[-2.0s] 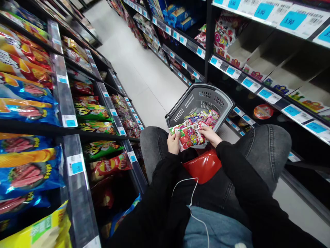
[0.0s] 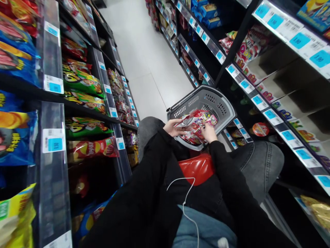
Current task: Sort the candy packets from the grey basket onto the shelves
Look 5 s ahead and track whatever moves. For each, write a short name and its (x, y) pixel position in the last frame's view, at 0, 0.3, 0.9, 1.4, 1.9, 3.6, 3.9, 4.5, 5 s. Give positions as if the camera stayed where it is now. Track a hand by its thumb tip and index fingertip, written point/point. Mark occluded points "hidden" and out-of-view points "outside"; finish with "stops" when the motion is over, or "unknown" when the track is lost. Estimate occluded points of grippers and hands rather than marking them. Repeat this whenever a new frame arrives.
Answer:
pink and white candy packet: (190, 121) (197, 128) (200, 120) (196, 121) (195, 125) (202, 128) stops
left hand: (183, 121)/(190, 121) (187, 122)/(192, 135) (194, 122)/(193, 121) (191, 122)/(188, 116) (190, 125)/(186, 124) (187, 117)/(185, 116) (190, 124)/(189, 121) (197, 103)/(198, 101) (193, 102)/(192, 99)
right hand: (201, 128)/(203, 125) (214, 117)/(208, 114) (209, 122)/(213, 112) (204, 124)/(201, 122) (202, 128)/(197, 125) (199, 134)/(198, 134) (195, 138)/(195, 142) (232, 88)/(231, 87) (257, 45)/(259, 46)

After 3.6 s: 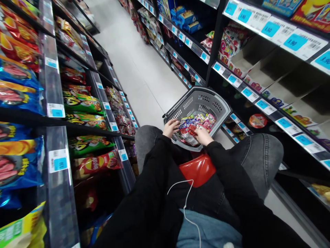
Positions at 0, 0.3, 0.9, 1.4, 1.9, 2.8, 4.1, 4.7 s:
red and white candy packet: hidden hidden hidden (220, 39) (202, 109) (206, 113) (190, 123) (190, 123)
red and white candy packet: hidden hidden hidden hidden (220, 42) (220, 42) (220, 41) (198, 58)
left hand: (179, 121)/(178, 120) (184, 127)/(183, 124) (188, 106)/(188, 104) (183, 105)/(182, 102) (194, 106)/(201, 109) (204, 118)/(203, 108) (187, 122)/(187, 119) (189, 103)/(196, 109)
right hand: (194, 135)/(194, 136) (193, 140)/(194, 143) (217, 86)/(217, 85) (235, 40)/(237, 40) (223, 96)/(218, 95) (216, 115)/(218, 110) (228, 45)/(232, 34) (218, 61)/(218, 64)

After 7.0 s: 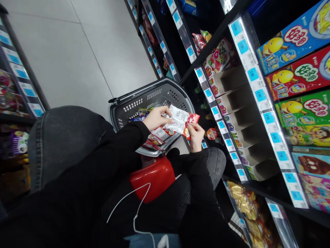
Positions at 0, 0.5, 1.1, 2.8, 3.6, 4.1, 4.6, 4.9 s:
red and white candy packet: (181, 121) (181, 120) (182, 125) (168, 127) (159, 128) (159, 128) (159, 128) hidden
red and white candy packet: (220, 56) (220, 56) (220, 56) (220, 56) (220, 56) (213, 58) (200, 75) (178, 122)
left hand: (175, 122)/(170, 118) (174, 119)/(166, 118) (171, 125)/(170, 122) (154, 129)/(156, 121) (153, 125)/(152, 120) (152, 125)/(150, 121) (160, 98)/(169, 108) (169, 119)/(175, 106)
right hand: (188, 124)/(187, 124) (188, 124)/(190, 123) (191, 125)/(197, 122) (178, 128)/(174, 126) (204, 86)/(204, 82) (217, 55)/(216, 56) (207, 83)/(207, 88) (195, 118)/(193, 116)

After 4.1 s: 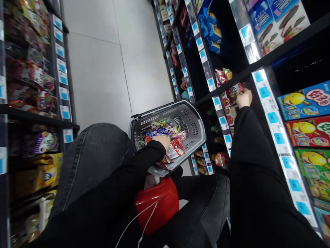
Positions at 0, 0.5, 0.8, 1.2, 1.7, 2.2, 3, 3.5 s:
red and white candy packet: (234, 92) (228, 114) (202, 154) (198, 148) (199, 147) (197, 149) stops
left hand: (169, 146)/(168, 140) (185, 125)/(190, 134) (193, 149)/(197, 134) (193, 144)/(194, 138) (194, 153)/(194, 144) (194, 153)/(196, 145) (190, 148)/(196, 146) (191, 148)/(193, 147)
right hand: (239, 91)/(237, 91) (233, 120)/(231, 124) (218, 152)/(217, 150) (206, 152)/(206, 145) (203, 152)/(203, 148) (202, 153)/(202, 149) (203, 154)/(201, 149) (202, 153)/(199, 152)

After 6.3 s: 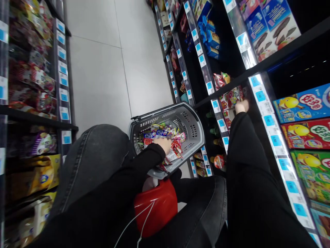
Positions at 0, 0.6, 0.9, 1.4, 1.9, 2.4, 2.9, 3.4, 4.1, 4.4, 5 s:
red and white candy packet: (232, 97) (202, 152) (201, 155) (201, 152) (198, 150) (196, 150) (195, 150) (197, 148) (198, 150) (200, 149) (193, 157)
left hand: (170, 148)/(169, 144) (191, 137)/(195, 130) (193, 148)/(196, 139) (191, 152)/(191, 145) (188, 147)/(186, 145) (186, 145)/(189, 146) (188, 147)/(186, 144) (190, 146)/(185, 136) (187, 146)/(192, 140) (190, 148)/(192, 142) (188, 149)/(191, 144)
right hand: (239, 101)/(239, 99) (212, 142)/(211, 140) (216, 149)/(218, 138) (199, 154)/(200, 149) (199, 152)/(200, 150) (198, 153)/(197, 151) (195, 151)/(194, 151) (196, 149)/(200, 157) (203, 150)/(204, 151) (203, 149)/(207, 149) (198, 147)/(197, 147)

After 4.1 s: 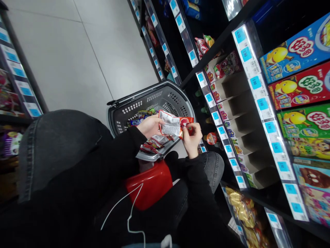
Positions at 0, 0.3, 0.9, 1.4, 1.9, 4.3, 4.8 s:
red and white candy packet: (176, 125) (178, 125) (172, 134) (172, 138) (172, 121) (158, 130) (158, 130)
red and white candy packet: (226, 66) (226, 66) (226, 66) (226, 66) (226, 66) hidden (206, 91)
left hand: (167, 124)/(173, 118) (170, 126)/(173, 120) (170, 128)/(174, 123) (172, 125)/(172, 126) (164, 112)/(165, 113) (151, 129)/(150, 125) (163, 109)/(171, 119)
right hand: (186, 127)/(186, 128) (186, 126)/(191, 125) (180, 125)/(180, 125) (171, 132)/(177, 125) (179, 129)/(183, 126) unknown

